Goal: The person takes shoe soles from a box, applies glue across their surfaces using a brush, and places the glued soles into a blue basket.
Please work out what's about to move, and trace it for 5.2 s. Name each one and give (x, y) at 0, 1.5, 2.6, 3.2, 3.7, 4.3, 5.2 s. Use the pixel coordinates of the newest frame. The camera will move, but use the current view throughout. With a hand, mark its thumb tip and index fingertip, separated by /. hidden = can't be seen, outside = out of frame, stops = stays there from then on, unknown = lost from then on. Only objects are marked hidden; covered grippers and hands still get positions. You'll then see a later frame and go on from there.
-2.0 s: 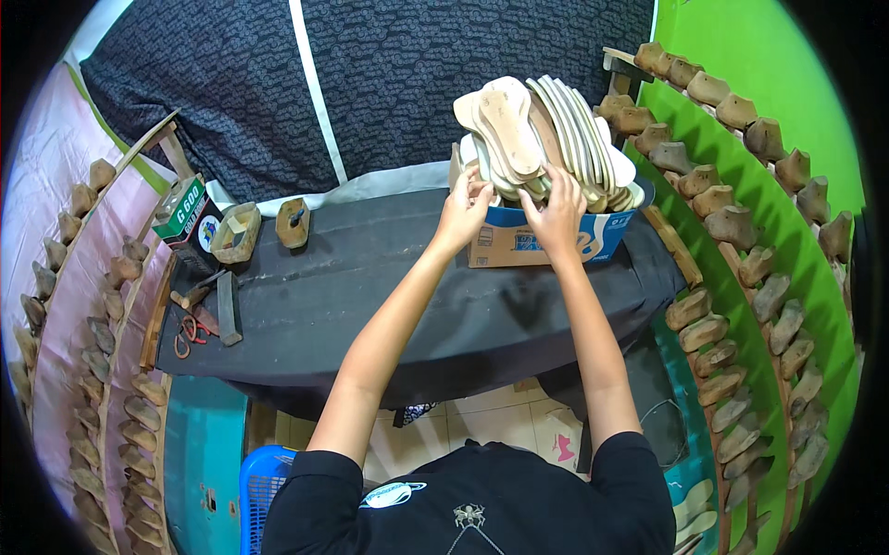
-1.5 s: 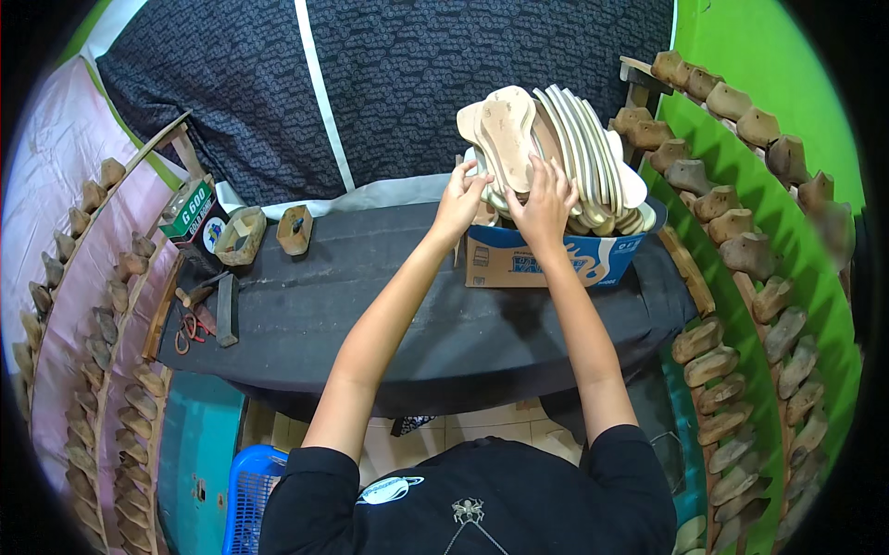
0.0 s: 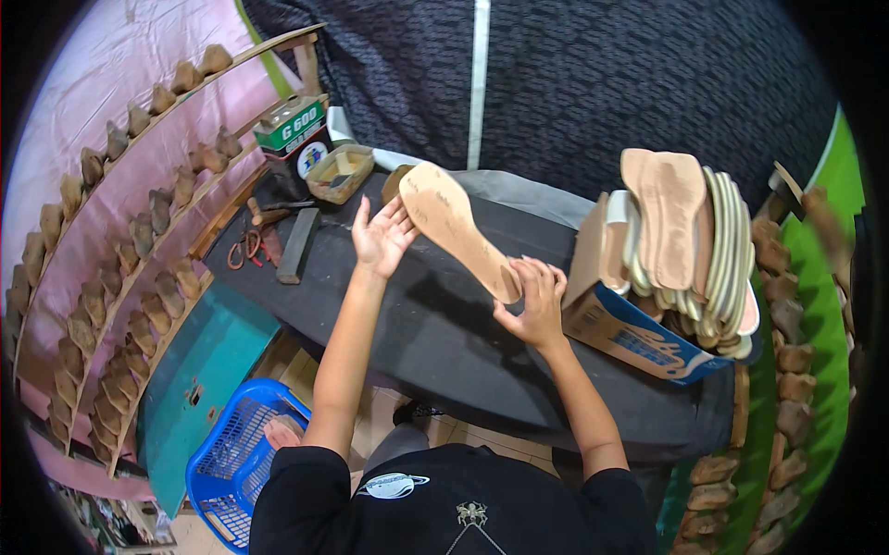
tan shoe sole: (457, 230) (395, 275) stops
blue-handled glue brush: hidden (411, 189) (396, 232) (366, 266) (366, 266) (372, 275) (374, 271)
left hand: (365, 198)/(411, 193) (348, 259)/(359, 259) stops
right hand: (503, 302)/(516, 264) (416, 196)/(424, 188) (425, 235)/(426, 229) (385, 280)/(385, 267) (385, 281)/(386, 268) (388, 283)/(390, 275) (393, 278)/(396, 272)

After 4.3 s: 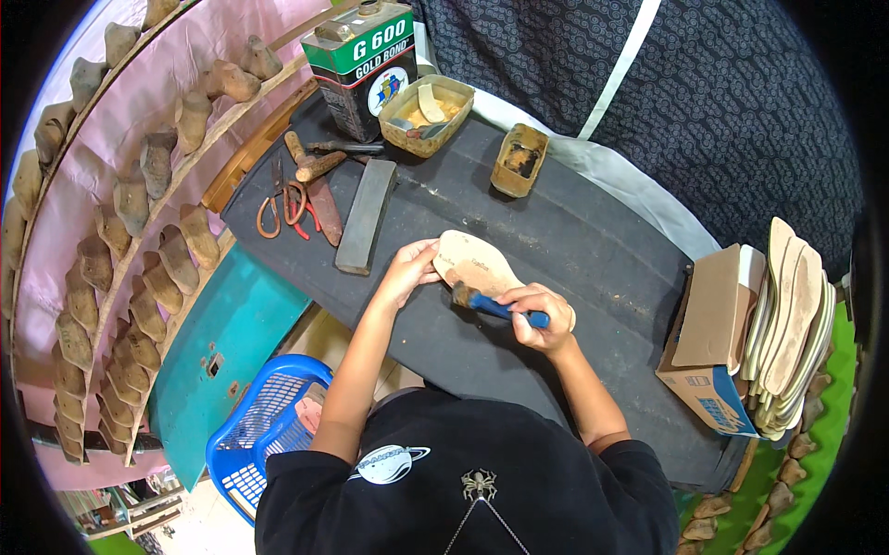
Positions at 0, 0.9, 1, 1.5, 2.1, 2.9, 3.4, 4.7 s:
blue-handled glue brush: (499, 307) (502, 301) (523, 314) (522, 311) (534, 307) (530, 294) (549, 292) (537, 162)
left hand: (435, 243)/(447, 244) (436, 243)/(447, 243) (435, 243)/(447, 243) (435, 243)/(447, 243) (437, 244)/(446, 244) (438, 245)/(447, 244) (439, 245)/(448, 243) (446, 230)/(454, 227)
right hand: (511, 312)/(518, 304) (518, 305)/(527, 302) (535, 308)/(542, 309) (535, 307)/(542, 304) (548, 302)/(551, 297) (546, 289)/(552, 286) (564, 276)/(566, 279) (536, 159)/(546, 154)

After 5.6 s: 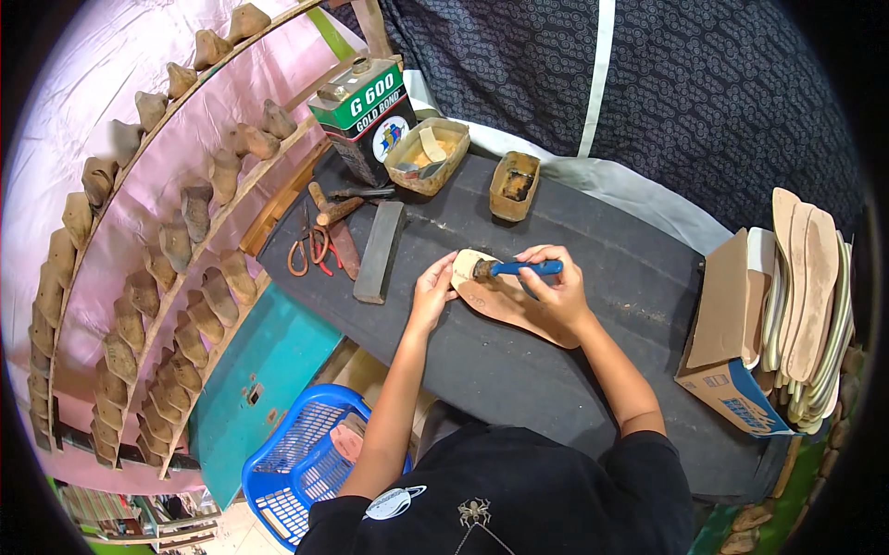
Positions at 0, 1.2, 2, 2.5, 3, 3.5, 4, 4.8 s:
blue-handled glue brush: (517, 268) (529, 262) (538, 268) (530, 260) (535, 254) (535, 253) (546, 262) (568, 301)
right hand: (525, 271)/(537, 259) (538, 260)/(548, 254) (545, 258)/(555, 256) (542, 251)/(548, 249) (549, 246)/(555, 245) (544, 246)/(552, 246) (554, 244)/(562, 248) (576, 288)/(586, 288)

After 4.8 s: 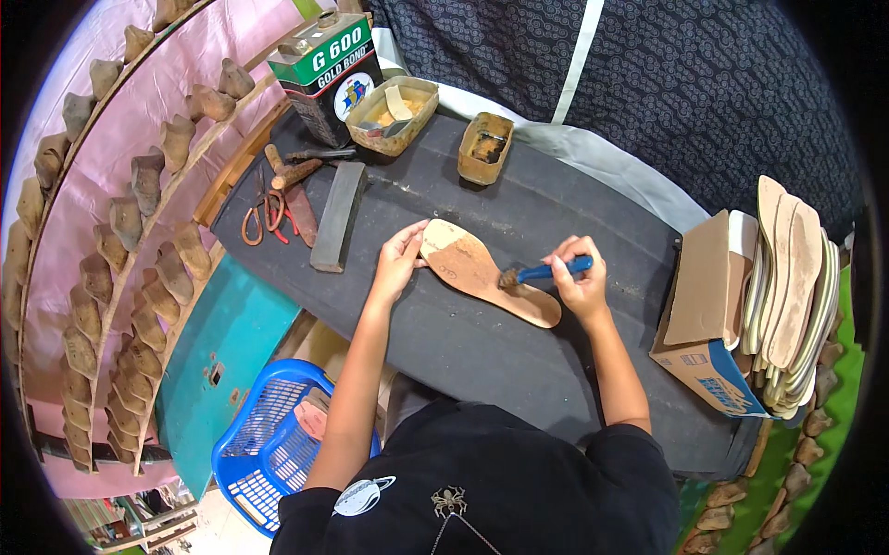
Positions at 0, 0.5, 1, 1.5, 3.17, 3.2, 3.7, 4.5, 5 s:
tan shoe sole: (486, 279) (486, 278) (487, 279) (484, 274) (471, 259) stops
blue-handled glue brush: (545, 271) (551, 266) (560, 271) (586, 262) (548, 157) (548, 167) (520, 260) (490, 253) (527, 264)
left hand: (420, 233)/(427, 223) (421, 233)/(428, 223) (420, 232)/(428, 222) (416, 230)/(423, 219) (403, 222)/(409, 210) stops
right hand: (553, 258)/(563, 258) (565, 255)/(575, 254) (571, 261)/(586, 258) (596, 246)/(609, 235) (579, 151)/(584, 148) (582, 162)/(588, 158) (538, 265)/(549, 254) (487, 255)/(501, 238) (519, 261)/(534, 247)

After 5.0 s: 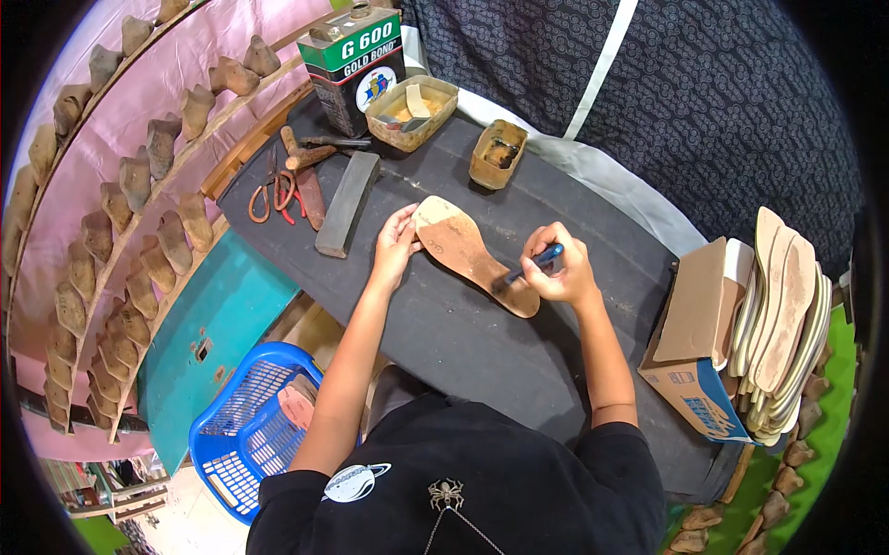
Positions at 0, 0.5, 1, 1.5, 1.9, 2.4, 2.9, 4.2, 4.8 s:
blue-handled glue brush: (529, 268) (516, 287) (527, 273) (527, 265) (565, 283) (568, 283) (568, 282) (561, 310) (555, 327)
right hand: (522, 264)/(537, 251) (511, 285)/(526, 278) (531, 271)/(547, 264) (538, 261)/(556, 256) (568, 268)/(583, 262) (579, 270)/(593, 266) (584, 272)/(599, 273) (563, 298)/(580, 309) (559, 318)/(570, 330)

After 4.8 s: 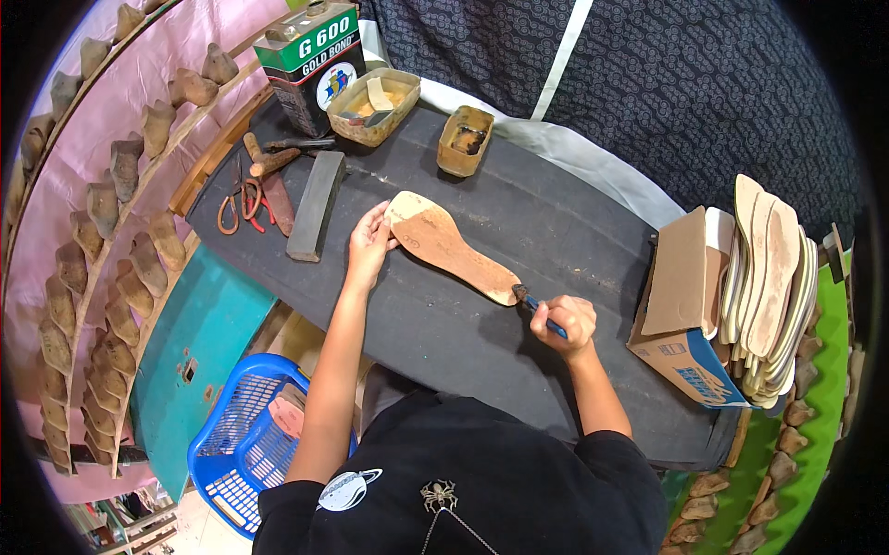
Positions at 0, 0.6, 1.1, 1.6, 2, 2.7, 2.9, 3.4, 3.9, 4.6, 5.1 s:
blue-handled glue brush: (539, 311) (537, 313) (530, 309) (522, 307) (525, 300) (509, 312) (511, 299) (526, 310) (566, 300) (560, 252) (482, 132)
right hand: (542, 301)/(555, 312) (542, 299)/(555, 312) (531, 298)/(543, 313) (521, 297)/(532, 314) (521, 288)/(534, 303) (502, 293)/(518, 305) (505, 290)/(525, 296) (525, 316)/(542, 312) (579, 297)/(589, 293) (581, 240)/(588, 236) (484, 127)/(490, 125)

